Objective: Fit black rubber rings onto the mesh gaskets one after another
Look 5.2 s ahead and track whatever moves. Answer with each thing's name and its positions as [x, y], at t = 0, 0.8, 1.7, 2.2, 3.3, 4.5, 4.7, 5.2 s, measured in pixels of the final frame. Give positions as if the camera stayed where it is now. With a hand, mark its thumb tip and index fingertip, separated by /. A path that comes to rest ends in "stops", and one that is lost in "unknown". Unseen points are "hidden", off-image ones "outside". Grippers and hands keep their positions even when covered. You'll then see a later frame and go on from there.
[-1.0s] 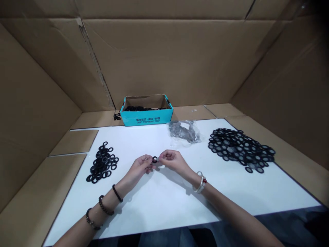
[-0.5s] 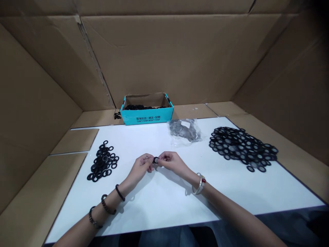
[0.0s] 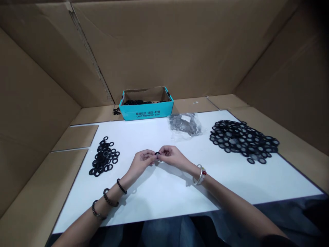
right hand: [157, 157]/[159, 158] [157, 153]/[157, 156] [157, 154]/[158, 157] [158, 156]/[158, 158] [158, 157]/[159, 160] [158, 156]/[161, 162] [160, 153]/[161, 159] [157, 157]/[160, 165]

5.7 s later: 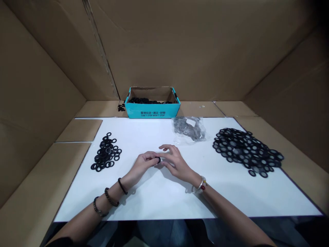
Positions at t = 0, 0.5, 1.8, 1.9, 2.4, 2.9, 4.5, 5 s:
black rubber ring: hidden hidden [113, 135] [116, 136] [149, 150] [154, 154] [156, 156] [156, 157]
round mesh gasket: hidden hidden hidden hidden hidden [182, 140] [156, 157] [156, 157]
left hand: [159, 159]/[161, 161] [159, 159]/[160, 159] [117, 137]/[115, 136] [120, 136]/[118, 134] [147, 150]/[148, 147] [152, 155]/[152, 151] [156, 158]/[155, 157] unknown
right hand: [162, 161]/[156, 155] [159, 162]/[157, 156] [202, 138]/[198, 139] [195, 136]/[192, 139] [188, 134]/[187, 136] [182, 140]/[181, 142] unknown

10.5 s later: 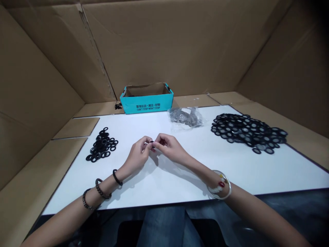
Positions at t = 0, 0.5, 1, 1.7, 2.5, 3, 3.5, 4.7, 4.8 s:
black rubber ring: [152, 143] [151, 142] [152, 141] [153, 143] [153, 144] [154, 144] [228, 121] hidden hidden
round mesh gasket: [152, 144] [151, 143] [152, 142] [153, 143] [153, 144] [154, 144] [228, 121] hidden hidden
left hand: [154, 143]/[154, 146] [152, 141]/[150, 143] [156, 142]/[153, 143] [155, 144]/[156, 145] [155, 144]/[156, 146] [155, 145]/[155, 149] [106, 124]/[101, 123] [139, 131]/[137, 127] [143, 134]/[140, 129]
right hand: [153, 144]/[157, 148] [154, 142]/[157, 148] [154, 143]/[154, 146] [154, 146]/[150, 140] [155, 149]/[150, 140] [154, 148]/[151, 143] [226, 120]/[229, 119] [182, 122]/[182, 125] [182, 121]/[182, 125]

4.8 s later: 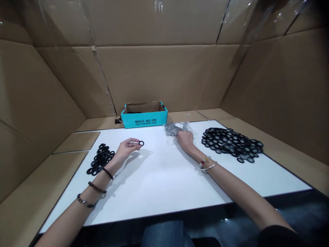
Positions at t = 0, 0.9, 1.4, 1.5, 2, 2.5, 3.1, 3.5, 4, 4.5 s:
black rubber ring: [141, 143] [153, 152] [153, 152] [153, 152] [153, 154] [153, 153] [154, 156] stops
left hand: [142, 146]/[139, 142] [152, 156]/[151, 151] [153, 155]/[151, 152] [154, 156]/[151, 152] [154, 155]/[152, 153] [153, 154]/[153, 156] [155, 157]/[154, 161] [153, 156]/[153, 159] [151, 156]/[151, 157] [154, 157]/[153, 159]
right hand: [177, 135]/[176, 138] [157, 150]/[158, 153] [155, 151]/[158, 153] [155, 151]/[158, 153] [154, 154]/[154, 152] [154, 152]/[154, 154] [153, 154]/[154, 157] [154, 155]/[155, 157] [155, 154]/[155, 157] [155, 158]/[157, 160]

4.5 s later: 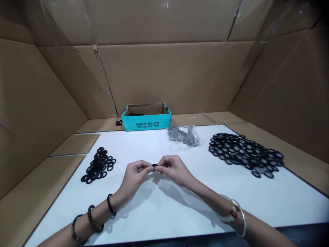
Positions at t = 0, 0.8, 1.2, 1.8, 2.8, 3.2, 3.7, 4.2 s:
black rubber ring: [155, 166] [153, 167] [153, 166] [152, 164] [155, 169] [153, 168] [153, 167] [224, 140]
round mesh gasket: [155, 167] [153, 168] [153, 167] [152, 165] [155, 169] [153, 168] [153, 167] [224, 140]
left hand: [154, 168]/[153, 169] [156, 169]/[154, 170] [153, 166]/[152, 169] [154, 166]/[154, 168] [157, 170]/[155, 172] [154, 167]/[156, 168] [155, 168]/[156, 170] [104, 142]/[100, 144]
right hand: [155, 168]/[157, 171] [154, 167]/[159, 172] [155, 167]/[161, 174] [155, 166]/[157, 171] [156, 176]/[151, 162] [155, 175]/[150, 164] [153, 171]/[151, 165] [224, 137]/[227, 136]

